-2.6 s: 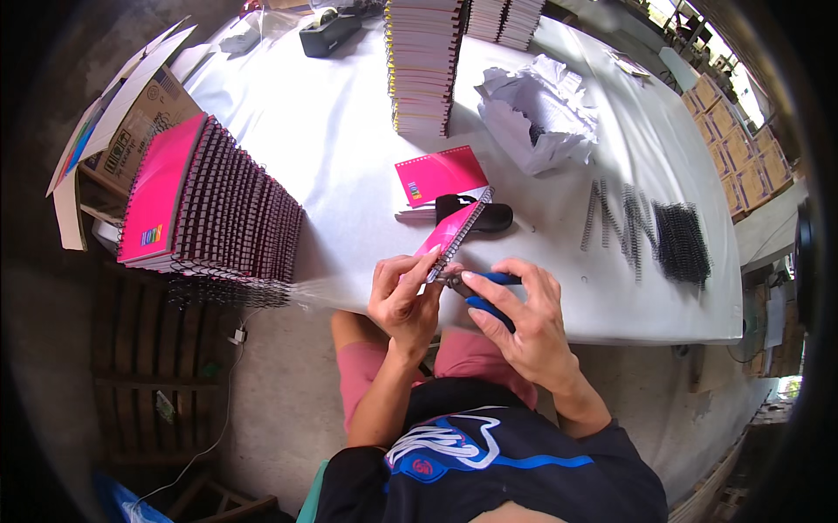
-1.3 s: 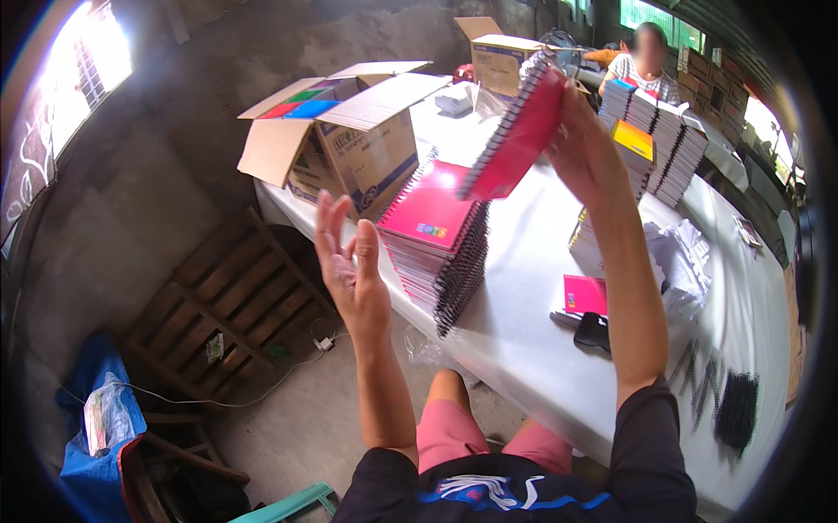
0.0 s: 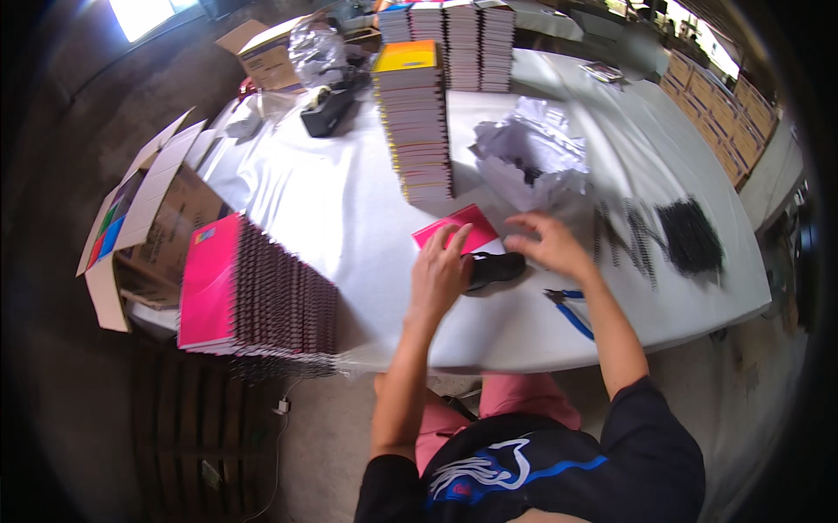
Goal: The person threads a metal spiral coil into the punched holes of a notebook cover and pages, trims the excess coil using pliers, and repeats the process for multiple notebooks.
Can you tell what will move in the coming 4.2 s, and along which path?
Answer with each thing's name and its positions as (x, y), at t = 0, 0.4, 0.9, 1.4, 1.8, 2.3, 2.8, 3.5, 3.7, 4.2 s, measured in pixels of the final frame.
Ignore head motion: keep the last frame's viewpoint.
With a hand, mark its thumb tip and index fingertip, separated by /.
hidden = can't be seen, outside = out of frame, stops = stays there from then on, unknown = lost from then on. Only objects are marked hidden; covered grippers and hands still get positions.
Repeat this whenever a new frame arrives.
black rubber pad: (495, 269) (527, 272) (571, 233) stops
pink notebook: (458, 231) (463, 237) (463, 234) (454, 230) (458, 229) (453, 223) (471, 261) (489, 325) stops
black spiral coil: hidden hidden hidden hidden hidden hidden hidden (612, 216) (626, 229) (557, 309)
left hand: (470, 253)/(468, 227) (455, 274)/(458, 235) (462, 271)/(463, 229) (458, 261)/(465, 230) (465, 256)/(465, 225) (457, 242)/(460, 210) (462, 263)/(450, 221) (533, 322)/(498, 313) (528, 326)/(496, 315) (522, 322)/(490, 312)
right hand: (509, 246)/(510, 222) (545, 292)/(540, 254) (496, 233)/(496, 233) (511, 252)/(497, 232) (518, 258)/(494, 226) (512, 249)/(506, 233) (505, 263)/(506, 214) (607, 227)/(616, 219) (618, 221)/(610, 202) (540, 317)/(534, 304)

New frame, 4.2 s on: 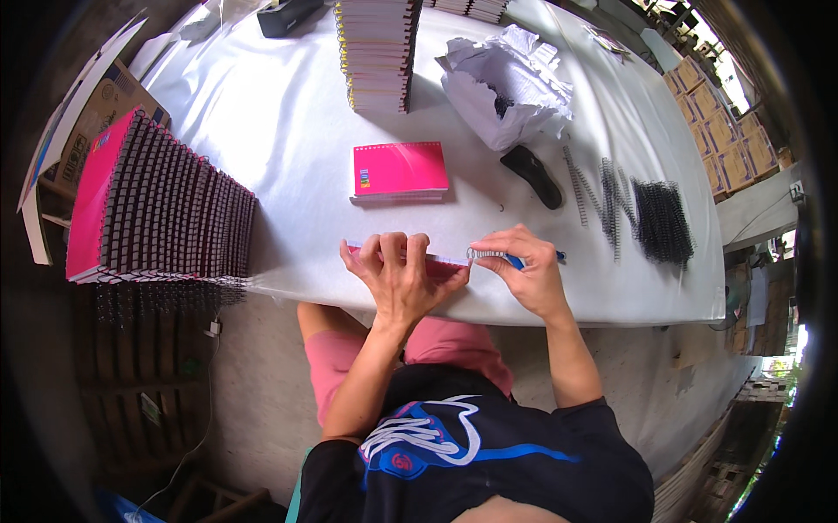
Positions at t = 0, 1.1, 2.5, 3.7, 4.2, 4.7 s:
black rubber pad: (532, 175) (532, 175) (476, 280) (431, 257) (421, 241) (504, 183)
pink notebook: (419, 264) (422, 267) (425, 274) (434, 269) (440, 265) (419, 234)
black spiral coil: (504, 256) (499, 271) (524, 300) (490, 280) (460, 266) (435, 222)
left hand: (461, 264)/(424, 247) (461, 277)/(428, 247) (465, 291)/(425, 265) (456, 277)/(392, 228) (455, 281)/(389, 226) (420, 251)/(406, 232)
right hand: (482, 263)/(477, 245) (491, 271)/(477, 251) (490, 267)/(488, 263) (455, 238)/(441, 229) (452, 235)/(436, 223) (512, 273)/(523, 241)

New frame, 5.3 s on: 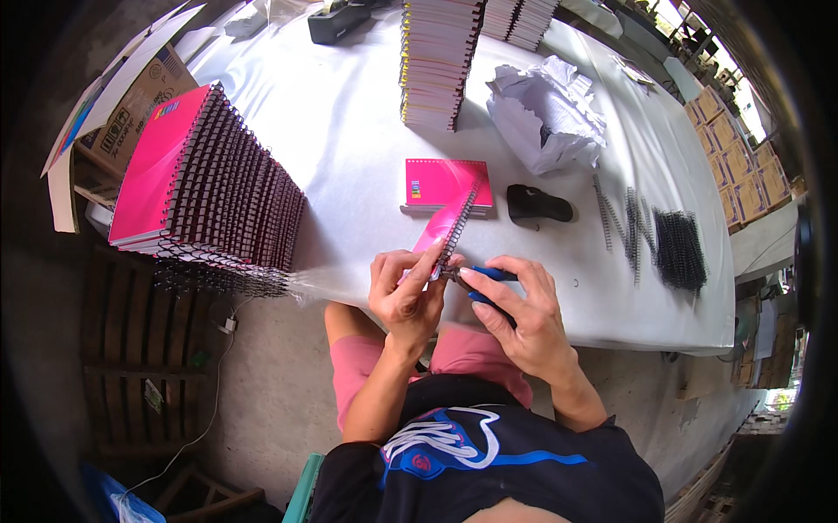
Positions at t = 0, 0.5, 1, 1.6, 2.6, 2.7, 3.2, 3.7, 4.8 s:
blue-handled pliers: (482, 288) (471, 317) (539, 271) stops
pink notebook: (444, 234) (443, 235) (425, 229) (158, 147) (149, 163) stops
pink notebook: (443, 183) (443, 183) (443, 183) (443, 183) (446, 181) (447, 182) (451, 177) (441, 170) (442, 158)
black spiral coil: (457, 230) (457, 228) (430, 194) (156, 146) (129, 172) (129, 172) hidden hidden hidden
black spiral coil: hidden hidden hidden hidden hidden hidden (607, 223) (633, 185) (522, 175)
left hand: (433, 263)/(436, 241) (447, 267)/(437, 245) (357, 256)/(347, 224) (106, 254)/(95, 226) (451, 216)/(454, 173) (448, 210)/(452, 174) (437, 194)/(461, 176) (437, 205)/(461, 175) (447, 175)/(458, 144)
right hand: (479, 307)/(470, 276) (480, 319)/(462, 290) (507, 258)/(519, 215) (178, 89)/(193, 64) (470, 175)/(484, 168) (471, 176)/(486, 165) (602, 218)/(609, 204) (634, 207)/(632, 176) (503, 164)/(509, 162)

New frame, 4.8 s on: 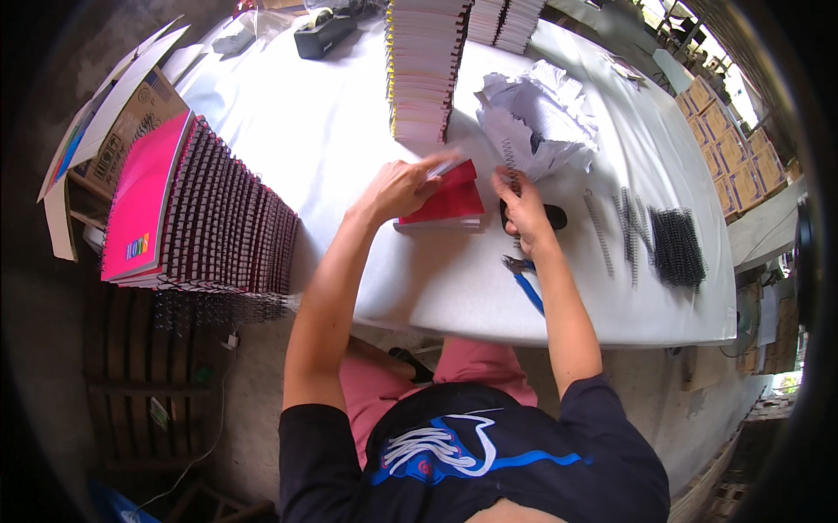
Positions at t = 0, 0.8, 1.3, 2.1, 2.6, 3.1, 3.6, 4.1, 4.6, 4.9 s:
black rubber pad: (542, 217) (542, 217) (542, 217) (542, 217) (523, 212) (536, 282) (485, 283) (479, 250) (446, 278) (500, 196)
pink notebook: (432, 171) (441, 276) (445, 273) (450, 272) (451, 281) (457, 283) (446, 271) (464, 275) (467, 282) (461, 267)
black spiral coil: (513, 183) (518, 267) (524, 265) (523, 282) (527, 286) (526, 300) (521, 295) (496, 275) (500, 281) (468, 259)
left hand: (439, 188)/(447, 156) (450, 283)/(449, 256) (479, 276)/(453, 264) (488, 283)/(453, 262) (480, 289)/(446, 271) (485, 297)/(450, 274) (481, 286)/(444, 264) (479, 282)/(420, 240) (477, 283)/(412, 240) (456, 268)/(414, 242)
right hand: (493, 174)/(500, 170) (513, 268)/(497, 239) (508, 271)/(502, 253) (509, 284)/(497, 265) (540, 223)/(523, 210) (515, 283)/(507, 276) (504, 268)/(495, 260) (489, 256)/(476, 249) (470, 257)/(447, 245) (523, 224)/(521, 193)

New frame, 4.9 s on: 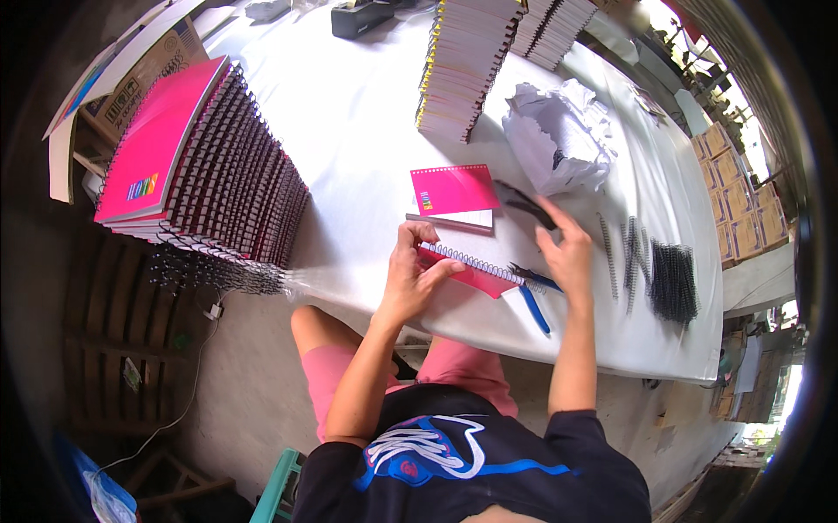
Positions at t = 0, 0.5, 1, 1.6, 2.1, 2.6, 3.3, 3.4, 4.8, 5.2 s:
blue-handled pliers: (533, 289) (560, 295) (488, 305) (552, 283) hidden hidden (580, 277) stops
pink notebook: (469, 269) (466, 262) (458, 234) (447, 236) (305, 110) (158, 118) (148, 134) stops
pink notebook: (453, 192) (453, 192) (453, 192) (453, 192) (453, 192) (453, 192) (453, 192) (453, 192) (443, 201) (454, 210)
black spiral coil: (477, 263) (479, 248) (467, 228) (455, 210) (245, 65) (215, 92) (172, 140) (172, 140) hidden hidden
left hand: (465, 269)/(428, 236) (454, 265)/(437, 255) (450, 268)/(439, 261) (415, 243)/(355, 214) (100, 360)/(52, 333) (110, 212)/(125, 162) (137, 372)/(93, 314) (250, 392)/(184, 333) (442, 221)/(437, 173) (444, 231)/(458, 185)
right hand: (536, 237)/(539, 207) (537, 311)/(552, 276) (475, 329)/(475, 289) (542, 293)/(555, 266) (382, 4)/outside (110, 175)/(98, 159) (380, 68)/(372, 47) (444, 105)/(434, 87) (496, 204)/(495, 194) (498, 211)/(489, 194)

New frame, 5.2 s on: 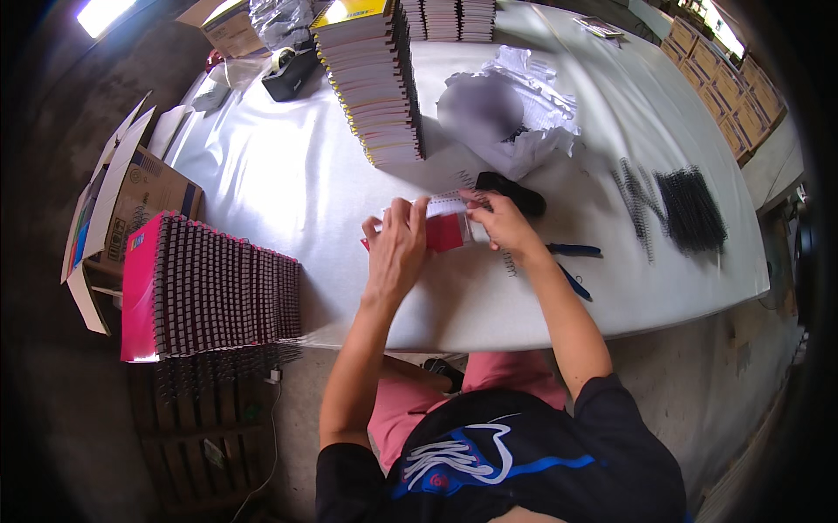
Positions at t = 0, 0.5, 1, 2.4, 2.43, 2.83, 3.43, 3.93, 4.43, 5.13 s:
black rubber pad: (513, 194) (513, 194) (513, 194) (513, 194) (513, 194) (513, 194) (513, 194) (513, 194) (513, 194) (519, 302)
pink notebook: (429, 231) (429, 272) (428, 249) (420, 306) (419, 306) (418, 314) (432, 305) (433, 306) (438, 304) (448, 310)
pink punched cover sheet: hidden hidden hidden (424, 287) (424, 288) (427, 254) (435, 233) stops
black spiral coil: (488, 222) (471, 211) (462, 197) (487, 272) (487, 274) (490, 244) (519, 275) (511, 298) (513, 304) (531, 320)
left hand: (430, 252)/(423, 207) (434, 270)/(431, 262) (435, 251)/(416, 226) (429, 306)/(436, 303) (430, 306)/(436, 305) (460, 326)/(435, 313) (476, 296)/(440, 296) (487, 299)/(445, 294) (483, 308)/(450, 286) (487, 317)/(447, 303)
right hand: (474, 214)/(463, 199) (445, 229)/(446, 194) (462, 215)/(452, 193) (461, 283)/(453, 285) (461, 284)/(453, 286) (454, 233)/(454, 225) (508, 280)/(489, 264) (495, 308)/(481, 294) (509, 307)/(490, 294) (517, 300)/(506, 293)

